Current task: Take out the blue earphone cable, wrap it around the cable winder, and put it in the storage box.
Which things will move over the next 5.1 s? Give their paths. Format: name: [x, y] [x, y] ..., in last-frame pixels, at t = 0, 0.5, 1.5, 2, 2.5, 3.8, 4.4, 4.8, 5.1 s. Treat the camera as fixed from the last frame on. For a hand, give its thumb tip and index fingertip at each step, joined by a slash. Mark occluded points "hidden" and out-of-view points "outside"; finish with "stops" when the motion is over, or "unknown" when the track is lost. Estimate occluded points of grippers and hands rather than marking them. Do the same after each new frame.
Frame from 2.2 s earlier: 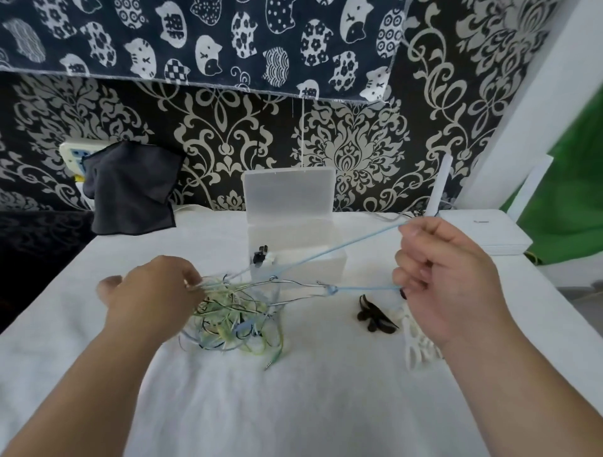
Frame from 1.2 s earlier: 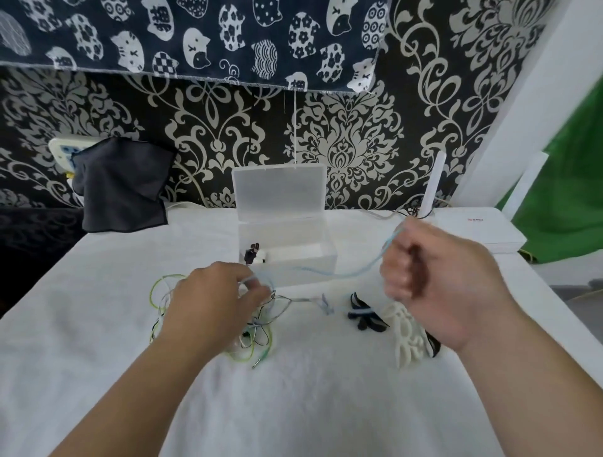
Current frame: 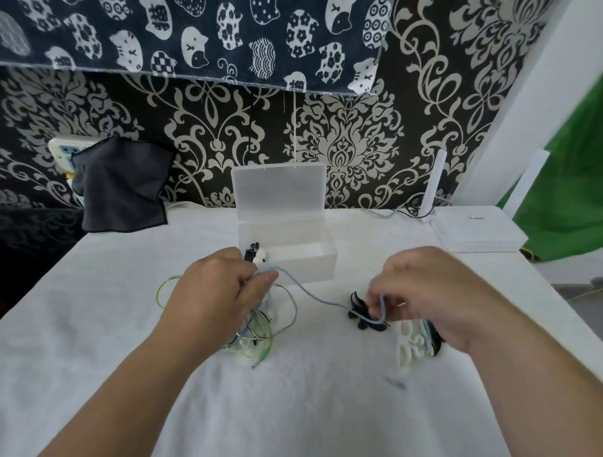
blue earphone cable: [344, 303] [298, 292] [360, 294] [369, 284] [361, 294] [299, 247] [323, 238] [374, 256] [318, 295]
tangled bundle of green, yellow, black and white earphones: [247, 325] [258, 337] [232, 311] [223, 320] [260, 322] [239, 336] [269, 355] [247, 344] [251, 345]
left hand: [272, 267]/[256, 299] [278, 324]/[299, 293] [236, 242]/[226, 261] [219, 236]/[197, 269] [277, 339]/[270, 297] [175, 225]/[177, 245] [300, 306]/[293, 228] [257, 285]/[266, 268] [265, 262]/[279, 258]
right hand: [377, 293]/[384, 300] [293, 307]/[287, 293] [346, 255]/[360, 263] [371, 228]/[400, 246] [354, 233]/[372, 241] [331, 261]/[330, 280] [357, 214]/[342, 228] [452, 179]/[456, 182] [374, 235]/[377, 226]

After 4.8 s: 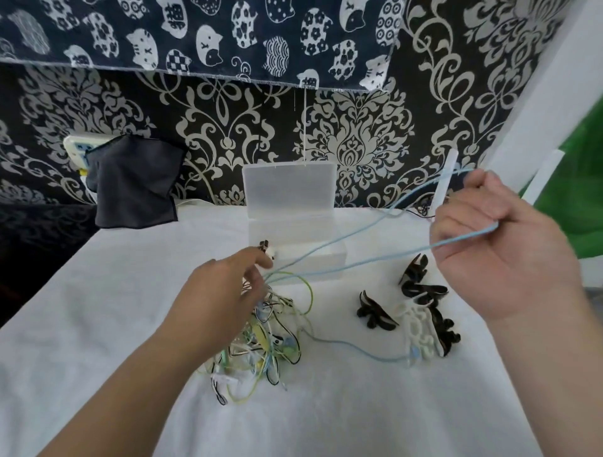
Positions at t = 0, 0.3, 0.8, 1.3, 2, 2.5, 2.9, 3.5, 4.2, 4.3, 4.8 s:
blue earphone cable: [386, 254] [330, 292] [373, 238] [325, 323] [332, 304] [361, 294] [375, 293] [356, 356] [351, 315] [353, 324] [346, 325]
tangled bundle of green, yellow, black and white earphones: [259, 339] [264, 341] [273, 353] [265, 346] [272, 350] [282, 351] [280, 350] [276, 360] [246, 289] [242, 294] [249, 322]
left hand: [268, 282]/[277, 265] [278, 259]/[292, 255] [295, 291]/[295, 301] [294, 264]/[301, 264] [290, 298]/[298, 297] [311, 304]/[311, 296] [302, 302]/[307, 319] [308, 311]/[305, 338] [253, 283]/[243, 274] [243, 288]/[229, 267] [277, 293]/[258, 275]
right hand: [467, 178]/[472, 181] [386, 234]/[389, 225] [417, 172]/[409, 193] [401, 257]/[388, 257] [336, 256]/[347, 284] [347, 255]/[361, 270] [365, 256]/[374, 263] [332, 294]/[310, 269] [360, 210]/[339, 219] [353, 227]/[342, 239] [335, 248]/[322, 266]

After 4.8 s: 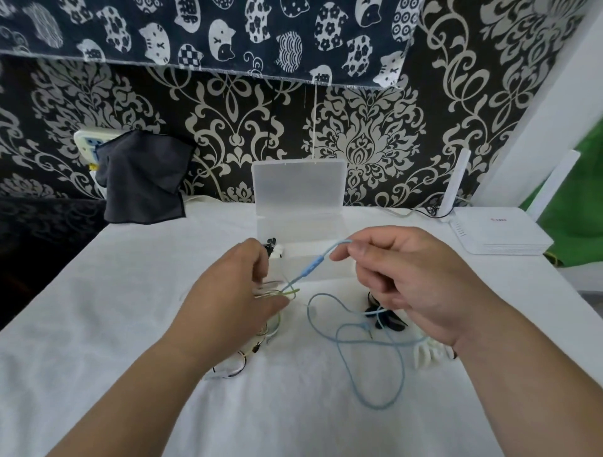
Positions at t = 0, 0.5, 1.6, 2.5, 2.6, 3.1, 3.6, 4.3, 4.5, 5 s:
blue earphone cable: [358, 325] [373, 324] [354, 346] [368, 326] [376, 316] [380, 318] [388, 309] [371, 318] [365, 330] [361, 331]
tangled bundle of green, yellow, black and white earphones: [259, 320] [241, 306] [265, 333] [271, 330] [272, 325] [275, 300] [272, 317] [235, 296] [231, 308] [245, 327]
left hand: [287, 292]/[268, 273] [223, 250]/[216, 250] [270, 318]/[270, 304] [293, 303]/[300, 273] [292, 299]/[295, 280] [276, 287]/[288, 274] [265, 272]/[278, 273] [178, 250]/[179, 233] [182, 269]/[200, 247] [269, 259]/[277, 272]
right hand: [348, 247]/[335, 265] [384, 276]/[401, 286] [321, 277]/[320, 293] [344, 227]/[319, 255] [348, 221]/[313, 248] [398, 192]/[403, 224] [400, 203]/[406, 217] [392, 269]/[391, 244] [379, 291]/[358, 283] [326, 281]/[331, 301]

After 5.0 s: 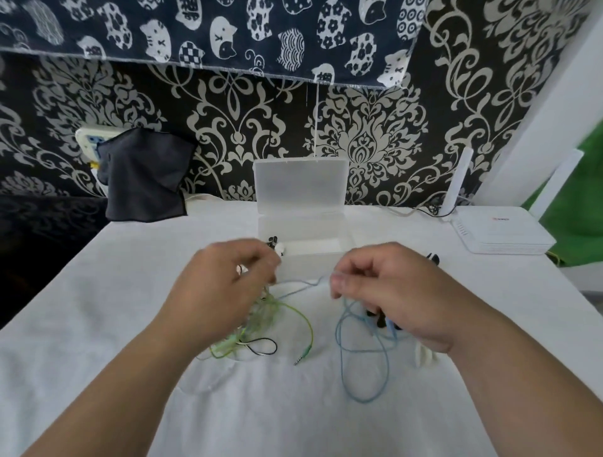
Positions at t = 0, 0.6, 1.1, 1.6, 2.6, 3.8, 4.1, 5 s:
blue earphone cable: [363, 330] [378, 306] [365, 301] [376, 302] [351, 347] [347, 349] [347, 347] [365, 315]
tangled bundle of green, yellow, black and white earphones: [247, 325] [282, 334] [291, 329] [272, 303] [276, 315] [279, 320] [279, 324] [261, 319]
left hand: [271, 257]/[279, 271] [289, 255]/[280, 289] [314, 298]/[302, 300] [268, 266]/[273, 262] [294, 288]/[293, 254] [301, 287]/[291, 261] [301, 292]/[298, 261] [232, 283]/[257, 281]
right hand: [328, 279]/[333, 300] [375, 213]/[367, 232] [383, 199]/[378, 220] [398, 214]/[398, 227] [301, 272]/[296, 285] [301, 275]/[293, 297] [299, 273]/[296, 295] [347, 242]/[345, 251]

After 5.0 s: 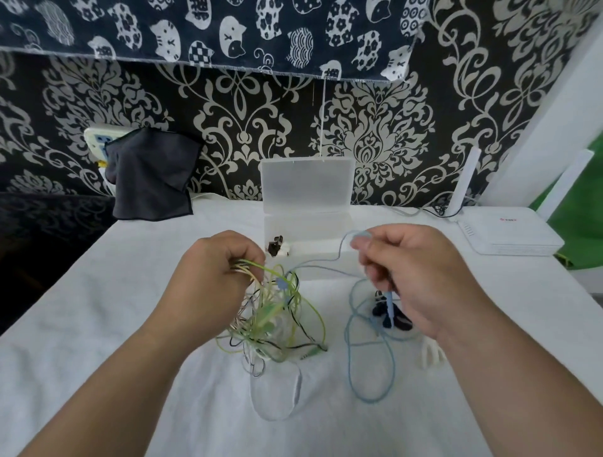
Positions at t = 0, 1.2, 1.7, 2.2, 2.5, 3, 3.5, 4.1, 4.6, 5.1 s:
blue earphone cable: [372, 316] [402, 287] [371, 320] [361, 339] [358, 338] [357, 334] [355, 330] [365, 317] [375, 306] [371, 330]
tangled bundle of green, yellow, black and white earphones: [269, 318] [272, 329] [278, 338] [283, 339] [288, 339] [284, 339] [283, 342] [283, 341] [281, 341] [211, 320]
left hand: [239, 282]/[265, 281] [295, 290]/[288, 276] [299, 296]/[296, 269] [307, 306]/[305, 281] [313, 303]/[315, 263] [292, 276]/[308, 284] [300, 271]/[307, 280] [305, 280]/[302, 287] [275, 312]/[297, 289] [268, 319]/[304, 250]
right hand: [355, 242]/[352, 251] [474, 183]/[479, 201] [382, 262]/[400, 273] [316, 280]/[319, 286] [321, 263]/[322, 284] [314, 286]/[325, 299] [305, 288]/[322, 294] [341, 253]/[342, 263] [368, 231]/[368, 248] [385, 279]/[356, 280]

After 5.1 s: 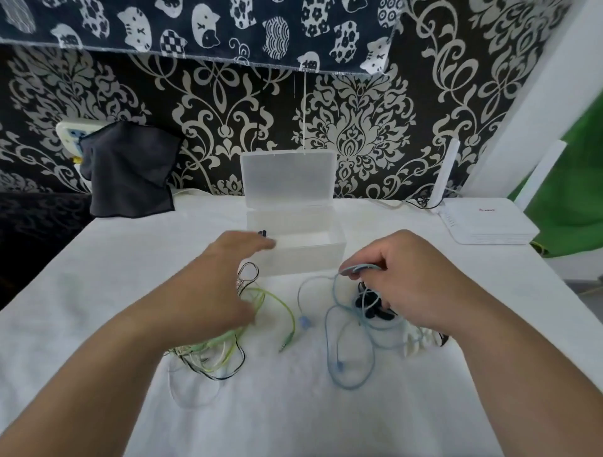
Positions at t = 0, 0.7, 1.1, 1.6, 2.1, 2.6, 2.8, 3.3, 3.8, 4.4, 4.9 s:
blue earphone cable: [351, 320] [367, 286] [382, 292] [370, 300] [364, 328] [344, 335] [340, 327] [331, 327] [319, 326] [325, 325] [330, 306]
white cable winder: [415, 309] [415, 309] [415, 309] [415, 309] [404, 312] [394, 309] [390, 297] [323, 281] [305, 268] [313, 264] [321, 272]
left hand: [247, 312]/[284, 243] [311, 229]/[316, 240] [317, 249]/[317, 261] [318, 266]/[293, 309] [334, 340]/[332, 359] [324, 301]/[329, 310] [317, 282]/[325, 284] [313, 255]/[334, 265] [288, 264]/[299, 257] [319, 273]/[322, 254] [328, 285]/[330, 260]
right hand: [364, 270]/[335, 272] [412, 235]/[417, 248] [466, 222]/[443, 266] [449, 262]/[456, 285] [416, 326]/[433, 327] [412, 321]/[419, 323] [412, 290]/[409, 293] [343, 275]/[321, 278] [325, 288]/[320, 287] [333, 265]/[344, 276] [368, 223]/[369, 235]

